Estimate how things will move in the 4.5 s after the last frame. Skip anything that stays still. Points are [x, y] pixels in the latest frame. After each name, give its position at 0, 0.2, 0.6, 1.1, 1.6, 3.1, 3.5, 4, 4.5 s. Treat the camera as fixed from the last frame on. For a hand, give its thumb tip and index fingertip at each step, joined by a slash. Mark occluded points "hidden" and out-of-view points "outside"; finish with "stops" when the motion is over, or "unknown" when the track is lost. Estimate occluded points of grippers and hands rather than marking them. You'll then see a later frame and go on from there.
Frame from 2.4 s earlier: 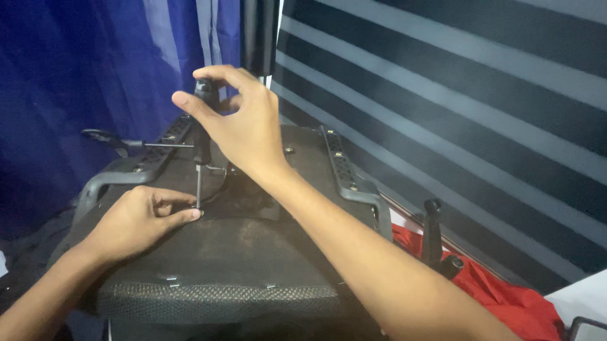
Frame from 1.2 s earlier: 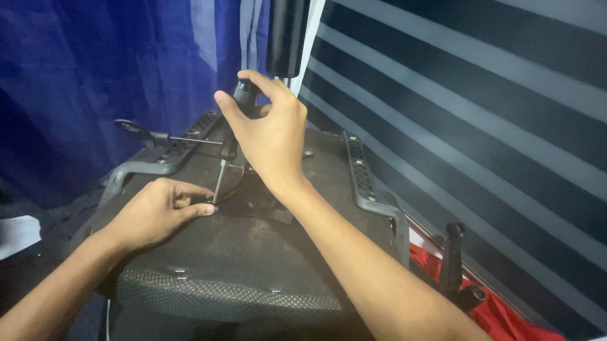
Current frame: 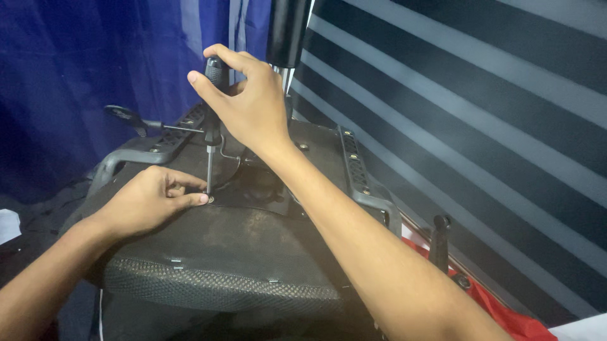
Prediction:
black-handled screwdriver: [212, 125] [211, 124] [202, 124] [206, 125] [211, 128] [208, 130] [200, 130] [213, 133] [210, 129]
right hand: [190, 77]/[202, 55] [192, 82]/[199, 61] [173, 89]/[175, 56] [186, 92]/[198, 51] [179, 91]/[199, 65] [186, 88]/[199, 52] [183, 86]/[182, 52] [194, 88]/[207, 57] [186, 90]/[201, 56]

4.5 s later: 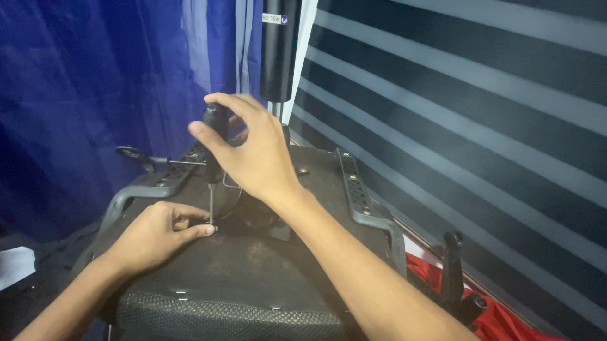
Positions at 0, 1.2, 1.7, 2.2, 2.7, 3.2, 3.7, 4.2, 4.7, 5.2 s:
right hand: [191, 131]/[204, 100] [190, 134]/[203, 107] [204, 130]/[201, 90] [199, 134]/[214, 103] [190, 137]/[184, 94] [191, 132]/[199, 109] [185, 131]/[202, 102] [200, 129]/[196, 93] [195, 128]/[205, 104] [174, 133]/[187, 98]

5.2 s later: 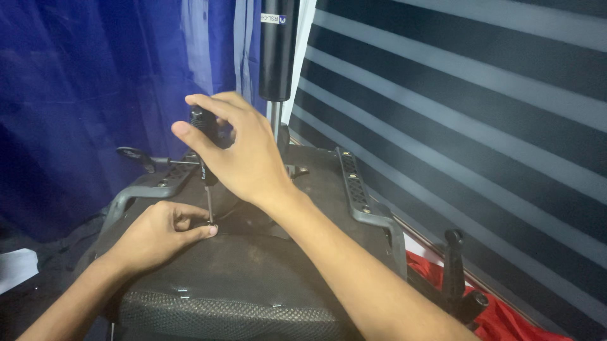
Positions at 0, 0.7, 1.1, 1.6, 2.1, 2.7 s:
right hand: [174, 132]/[186, 98] [197, 132]/[187, 82] [174, 135]/[186, 105] [200, 127]/[193, 94] [193, 130]/[203, 103] [179, 136]/[198, 102]

